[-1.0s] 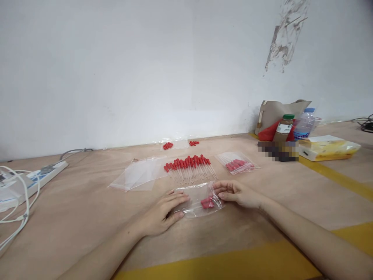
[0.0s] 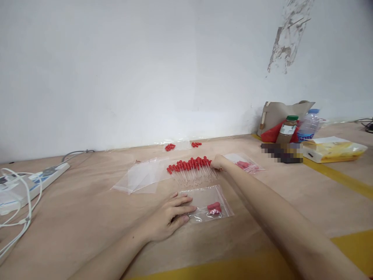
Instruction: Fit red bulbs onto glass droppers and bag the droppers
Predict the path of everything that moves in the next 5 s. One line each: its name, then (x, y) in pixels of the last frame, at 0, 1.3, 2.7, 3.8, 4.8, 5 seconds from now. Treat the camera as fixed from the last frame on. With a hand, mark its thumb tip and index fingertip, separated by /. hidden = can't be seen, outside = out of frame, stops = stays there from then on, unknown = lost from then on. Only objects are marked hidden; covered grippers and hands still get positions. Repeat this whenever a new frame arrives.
glass dropper with red bulb: (213, 168) (214, 199) (202, 202) stops
glass dropper with red bulb: hidden hidden (209, 164) (215, 195) (205, 206) (205, 206)
glass dropper with red bulb: hidden hidden hidden (218, 167) (219, 159) (231, 164)
left hand: (188, 219)/(198, 208) (189, 219)/(195, 200) (188, 218)/(196, 206) stops
right hand: (209, 166)/(210, 165) (221, 198)/(220, 194) (206, 152)/(207, 155) (221, 187)/(225, 187) (217, 164)/(221, 151) (227, 160)/(233, 149)

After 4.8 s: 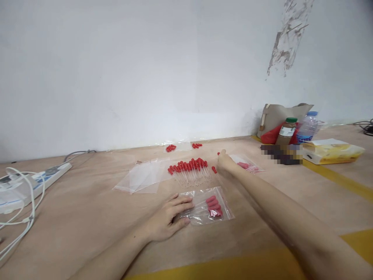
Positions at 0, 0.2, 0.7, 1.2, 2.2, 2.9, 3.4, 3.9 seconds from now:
clear zip bag: (206, 205) (206, 205) (206, 205) (208, 204) (205, 205) (224, 193) (234, 166) (236, 165)
glass dropper with red bulb: (208, 214) (208, 214) (208, 214) (208, 214) (208, 214) (226, 205) hidden hidden
glass dropper with red bulb: (207, 210) (207, 210) (207, 210) (207, 210) (207, 210) (223, 199) hidden hidden
glass dropper with red bulb: (203, 202) (203, 202) (203, 202) (203, 202) (203, 202) (219, 193) hidden hidden
glass dropper with red bulb: (205, 206) (205, 206) (205, 206) (205, 206) (205, 206) (221, 195) hidden hidden
glass dropper with red bulb: (220, 159) (231, 164) (231, 183) (224, 187) (202, 197) (215, 188) hidden hidden
left hand: (189, 221)/(197, 205) (189, 220)/(197, 204) (190, 220)/(197, 204) (190, 220)/(198, 204) (190, 219)/(198, 200) (180, 201)/(185, 193) (158, 182)/(161, 180) (151, 177)/(151, 178)
right hand: (217, 165)/(222, 153) (227, 161)/(234, 150) (229, 175)/(234, 169) (232, 177)/(235, 174) (215, 188)/(216, 187) (224, 183)/(219, 186) (236, 167)/(237, 166) (230, 175)/(230, 175)

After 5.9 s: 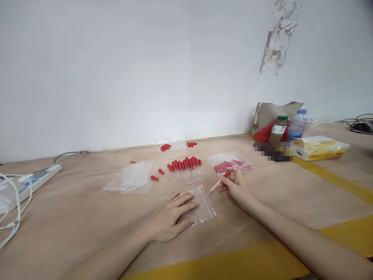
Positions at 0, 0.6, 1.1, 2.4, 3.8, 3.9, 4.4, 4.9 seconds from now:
clear zip bag: (191, 207) (188, 206) (192, 203) (193, 205) (196, 206) (196, 206) (184, 212) (195, 206)
glass dropper with red bulb: (219, 183) (202, 200) (197, 207) (199, 210) stops
glass dropper with red bulb: (161, 181) (161, 181) (161, 181) (212, 168) (198, 206) stops
glass dropper with red bulb: (166, 176) (166, 176) (166, 176) (166, 176) (166, 176) (166, 176) (155, 168) (232, 162)
left hand: (192, 221)/(200, 203) (194, 220)/(200, 196) (184, 221)/(192, 205) (178, 225)/(188, 208) stops
right hand: (220, 176)/(227, 170) (213, 199)/(212, 195) (209, 201)/(208, 204) (214, 162)/(215, 150) (209, 180)/(210, 181) (196, 177)/(195, 177) (160, 171)/(155, 161) (234, 159)/(237, 158)

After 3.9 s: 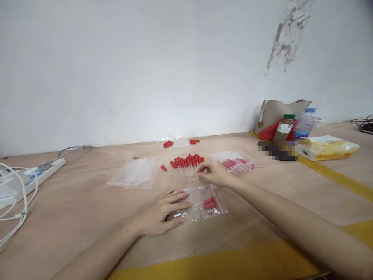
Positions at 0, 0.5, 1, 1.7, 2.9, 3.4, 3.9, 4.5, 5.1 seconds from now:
clear zip bag: (200, 203) (190, 210) (200, 202) stops
glass dropper with red bulb: (169, 173) (158, 164) (238, 159) (219, 184) (197, 196) stops
glass dropper with red bulb: hidden hidden hidden hidden hidden (204, 166) (228, 178) (210, 191) (200, 198)
left hand: (183, 221)/(193, 205) (183, 223)/(194, 206) (182, 220)/(192, 205) (182, 220)/(190, 196) (182, 220)/(194, 206) (183, 220)/(192, 205) (182, 219)/(191, 203) (182, 219)/(189, 196) (182, 219)/(191, 205)
right hand: (199, 174)/(198, 174) (163, 167)/(157, 158) (239, 157)/(241, 155) (221, 176)/(228, 175) (214, 175)/(216, 175) (203, 164)/(205, 158) (232, 168)/(235, 161) (214, 191)/(216, 188) (217, 201)/(216, 199)

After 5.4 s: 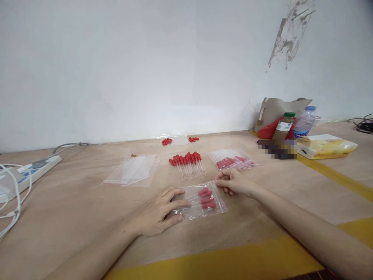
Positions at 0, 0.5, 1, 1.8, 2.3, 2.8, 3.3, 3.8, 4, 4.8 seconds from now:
clear zip bag: (200, 201) (199, 200) (198, 200) (200, 200) (201, 201) (200, 201) (204, 205) (227, 158) (225, 159) (229, 160)
glass dropper with red bulb: (202, 206) (202, 206) (202, 206) (202, 206) (202, 206) (202, 206) (206, 214) hidden hidden hidden
glass dropper with red bulb: hidden (200, 158) (212, 158) (221, 182) (213, 190) (200, 200) (203, 204) hidden hidden hidden
left hand: (181, 218)/(190, 205) (181, 218)/(191, 204) (181, 219)/(190, 203) (181, 218)/(191, 201) (181, 218)/(191, 201) (181, 218)/(192, 200) (182, 222)/(193, 197) (160, 184)/(160, 176) (143, 175)/(140, 169) (137, 175)/(139, 178)
right hand: (214, 183)/(218, 182) (193, 154)/(197, 153) (216, 141)/(217, 142) (230, 167)/(230, 169) (222, 178)/(226, 180) (216, 188)/(215, 190) (212, 191)/(218, 196) (242, 153)/(239, 153) (229, 153)/(231, 154) (229, 163)/(231, 161)

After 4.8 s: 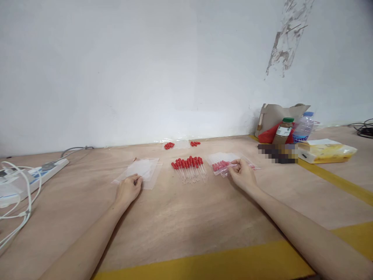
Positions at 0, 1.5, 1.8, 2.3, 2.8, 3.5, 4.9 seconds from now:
clear zip bag: (135, 173) (193, 208) (191, 206) (195, 206) (199, 204) stops
glass dropper with red bulb: hidden (203, 166) (202, 165) (218, 174) (222, 181) (208, 201) (202, 208)
left hand: (141, 178)/(142, 181) (182, 216)/(195, 210) (186, 227)/(195, 210) (186, 220)/(195, 207) (186, 220)/(197, 202) (187, 220)/(196, 199) (181, 217)/(191, 207)
right hand: (230, 166)/(232, 165) (207, 166)/(206, 165) (198, 164)/(200, 163) (217, 165)/(218, 157) (222, 174)/(226, 169) (217, 203)/(218, 196) (201, 156)/(204, 158)

